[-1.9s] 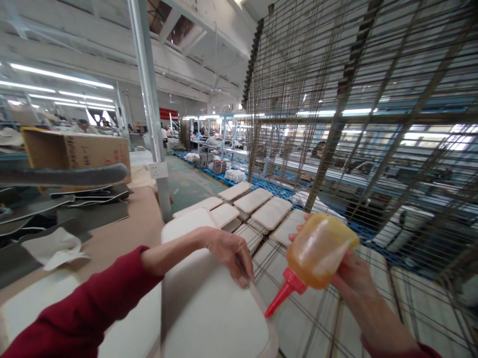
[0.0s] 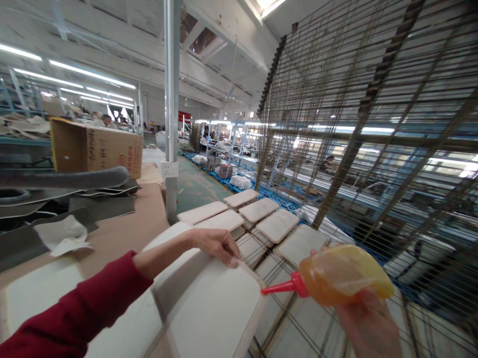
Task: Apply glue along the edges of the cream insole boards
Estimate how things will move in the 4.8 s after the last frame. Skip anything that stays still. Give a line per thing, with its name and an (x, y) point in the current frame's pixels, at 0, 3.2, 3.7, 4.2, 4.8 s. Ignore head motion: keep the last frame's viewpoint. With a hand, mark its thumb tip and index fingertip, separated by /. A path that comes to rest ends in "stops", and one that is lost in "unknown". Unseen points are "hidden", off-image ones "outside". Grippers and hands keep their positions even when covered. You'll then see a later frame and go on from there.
glue bottle with red nozzle: (340, 276) (328, 295) (324, 285) (310, 280) (301, 282)
cream insole board: (209, 303) (182, 297) (201, 294) (199, 296) (192, 302)
left hand: (237, 270)/(238, 272) (212, 244)/(208, 249) (212, 246)/(207, 251) (208, 246)/(204, 253) (207, 243)/(202, 250)
right hand: (360, 279)/(352, 253) (353, 302)/(337, 275) (330, 290)/(335, 278) (319, 281)/(320, 268) (304, 290)/(308, 281)

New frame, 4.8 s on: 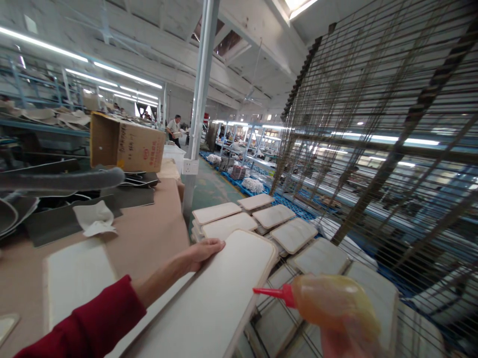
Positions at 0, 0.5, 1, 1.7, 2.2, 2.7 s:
glue bottle with red nozzle: (330, 302) (329, 308) (329, 314) (329, 321) (325, 322) (321, 324)
cream insole board: (211, 301) (210, 304) (213, 304) (218, 294) (219, 286) hidden
left hand: (228, 244)/(221, 249) (229, 240)/(226, 247) (234, 235)/(229, 241) (233, 228)/(230, 235) (226, 226)/(228, 229) unknown
right hand: (335, 312)/(338, 303) (341, 314)/(340, 308) (343, 324)/(346, 308) (341, 330)/(341, 306) unknown

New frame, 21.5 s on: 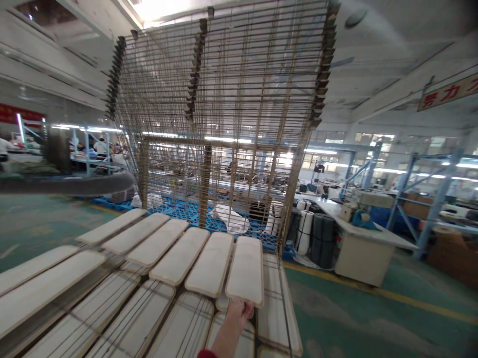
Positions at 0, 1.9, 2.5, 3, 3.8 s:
glue bottle with red nozzle: hidden (92, 330) (72, 341) outside outside
cream insole board: (246, 268) (180, 307) stops
left hand: (249, 304)/(245, 297) outside unknown

